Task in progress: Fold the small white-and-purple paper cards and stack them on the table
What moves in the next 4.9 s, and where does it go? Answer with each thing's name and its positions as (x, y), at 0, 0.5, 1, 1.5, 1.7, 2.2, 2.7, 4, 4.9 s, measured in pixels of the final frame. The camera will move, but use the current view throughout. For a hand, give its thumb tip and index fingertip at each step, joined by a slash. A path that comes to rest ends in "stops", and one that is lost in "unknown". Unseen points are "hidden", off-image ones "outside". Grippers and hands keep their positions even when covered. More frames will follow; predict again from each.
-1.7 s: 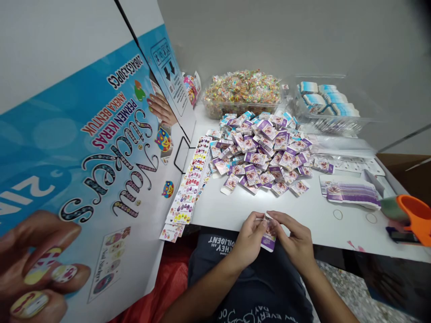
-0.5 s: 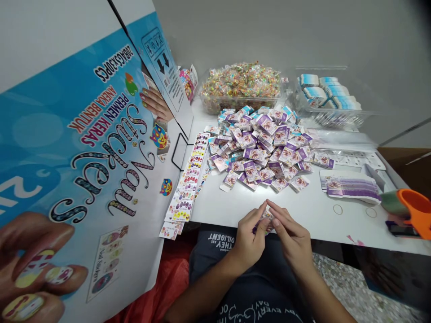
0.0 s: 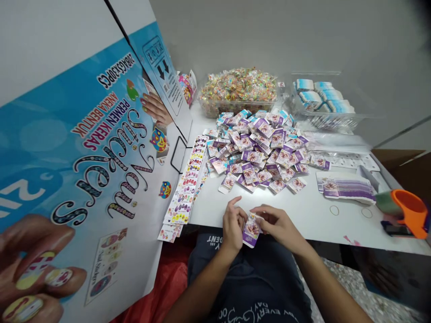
small white-and-purple paper card: hidden hidden hidden hidden hidden (314, 188) (255, 240) (259, 249) (264, 238)
left hand: (229, 203)/(239, 196) (219, 201)/(234, 202) (236, 208)/(246, 210) (239, 207)/(248, 210) (240, 207)/(248, 210) (249, 203)/(262, 217) (248, 227)/(261, 240) (253, 229)/(268, 252) (266, 226)/(273, 228)
right hand: (255, 217)/(249, 211) (319, 161)/(326, 153) (327, 196)/(327, 191) (325, 194)/(326, 194) (324, 193)/(324, 192) (323, 207)/(318, 202) (270, 251)/(264, 232) (269, 249)/(264, 235) (271, 226)/(267, 225)

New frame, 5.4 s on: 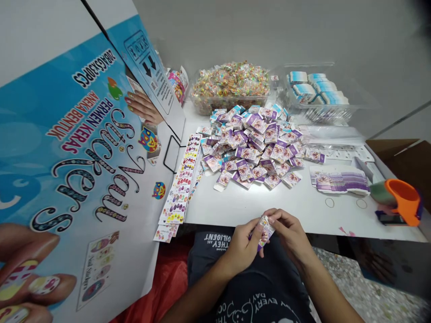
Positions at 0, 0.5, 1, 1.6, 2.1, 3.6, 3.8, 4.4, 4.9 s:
small white-and-purple paper card: (265, 231) (263, 228) (264, 230) (256, 222) (256, 126) stops
small white-and-purple paper card: hidden hidden hidden hidden hidden (257, 241) (253, 243) (253, 254) (255, 249)
left hand: (263, 225)/(270, 221) (262, 225)/(269, 219) (261, 222)/(268, 219) (256, 217)/(262, 216) (227, 215)/(236, 205) (249, 215)/(270, 230) (250, 223)/(263, 235) (253, 224)/(271, 247) (257, 236)/(265, 248)
right hand: (270, 219)/(270, 223) (267, 219)/(267, 223) (268, 219)/(267, 222) (260, 226)/(256, 215) (318, 150)/(302, 141) (267, 272)/(256, 268) (272, 263)/(265, 247) (260, 256)/(251, 246) (259, 244)/(260, 248)

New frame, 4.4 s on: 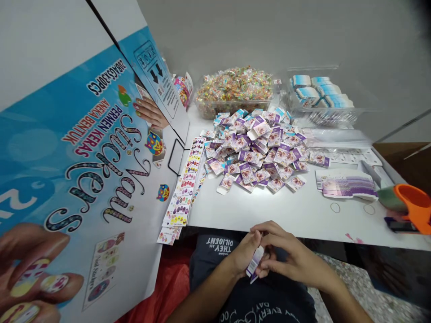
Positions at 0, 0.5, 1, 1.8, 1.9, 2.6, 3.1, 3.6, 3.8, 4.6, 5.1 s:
small white-and-purple paper card: (256, 259) (258, 254) (260, 248) (262, 249) (263, 248) (255, 248) (256, 140) (259, 134) stops
small white-and-purple paper card: hidden hidden hidden hidden hidden hidden hidden hidden hidden (259, 235) (261, 250)
left hand: (256, 229)/(274, 253) (260, 241)/(268, 253) (257, 229)/(267, 236) (253, 217)/(267, 230) (253, 218)/(268, 230) (253, 228)/(257, 232) (245, 222)/(257, 217) (248, 219)/(260, 219) (249, 219)/(261, 220) (261, 227)/(272, 230) (252, 238)/(271, 256)
right hand: (263, 262)/(254, 251) (262, 249)/(262, 253) (264, 242)/(261, 234) (262, 234)/(260, 233) (263, 233)/(261, 235) (261, 247)/(254, 231) (297, 176)/(291, 163) (321, 191)/(324, 186) (321, 192)/(324, 188) (269, 267)/(263, 255) (267, 243)/(266, 250)

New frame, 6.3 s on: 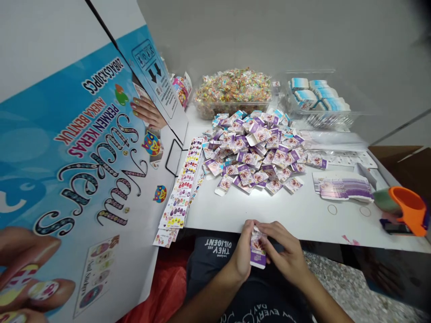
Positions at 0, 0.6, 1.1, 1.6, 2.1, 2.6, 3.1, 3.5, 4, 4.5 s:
small white-and-purple paper card: (258, 248) (260, 243) (257, 246) (266, 195) hidden hidden hidden hidden hidden hidden
small white-and-purple paper card: hidden hidden hidden hidden hidden hidden (301, 192) (255, 241) (254, 255) (256, 245)
left hand: (254, 220)/(262, 229) (258, 225)/(260, 223) (248, 219)/(260, 221) (240, 217)/(259, 219) (240, 217)/(256, 223) (251, 220)/(263, 228) (260, 223)/(274, 231) (250, 235)/(265, 235) (256, 231)/(264, 252) (256, 219)/(267, 232)
right hand: (265, 238)/(258, 229) (264, 231)/(260, 230) (261, 236)/(251, 226) (274, 189)/(272, 181) (331, 173)/(334, 172) (322, 195)/(318, 186) (310, 205)/(303, 201) (268, 264)/(258, 257) (262, 254)/(256, 252) (259, 237)/(252, 232)

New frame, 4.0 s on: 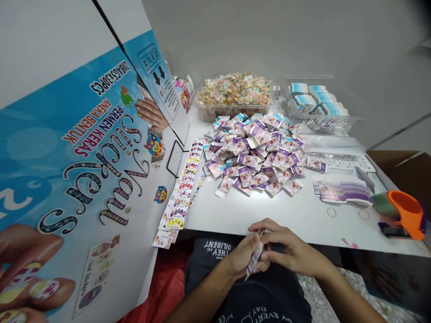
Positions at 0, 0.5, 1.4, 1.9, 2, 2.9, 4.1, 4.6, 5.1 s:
small white-and-purple paper card: (255, 257) (256, 247) (254, 249) (255, 248) (253, 247) hidden hidden hidden hidden
small white-and-purple paper card: hidden hidden hidden hidden hidden hidden hidden (334, 186) (263, 250)
left hand: (256, 233)/(265, 254) (256, 221)/(267, 234) (246, 216)/(263, 233) (252, 223)/(262, 230) (252, 226)/(260, 229) (242, 215)/(254, 221) (254, 218)/(258, 226) (256, 219)/(261, 228) (270, 262)/(273, 250)
right hand: (262, 256)/(256, 254) (259, 239)/(253, 234) (258, 239)/(250, 232) (256, 234)/(254, 234) (255, 237)/(252, 234) (311, 184)/(313, 170) (325, 198)/(321, 195) (337, 199)/(333, 193) (282, 285)/(270, 275)

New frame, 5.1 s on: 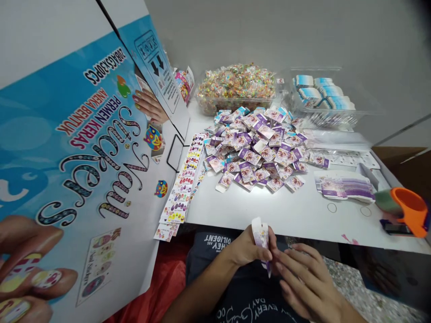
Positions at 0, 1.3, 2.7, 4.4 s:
small white-and-purple paper card: (263, 244) (261, 246) (259, 244) (264, 132)
left hand: (270, 256)/(273, 244) (260, 221)/(265, 228) (255, 220)/(263, 228) (249, 208)/(252, 211)
right hand: (282, 278)/(270, 268) (265, 236)/(258, 231) (259, 230)/(259, 231) unknown

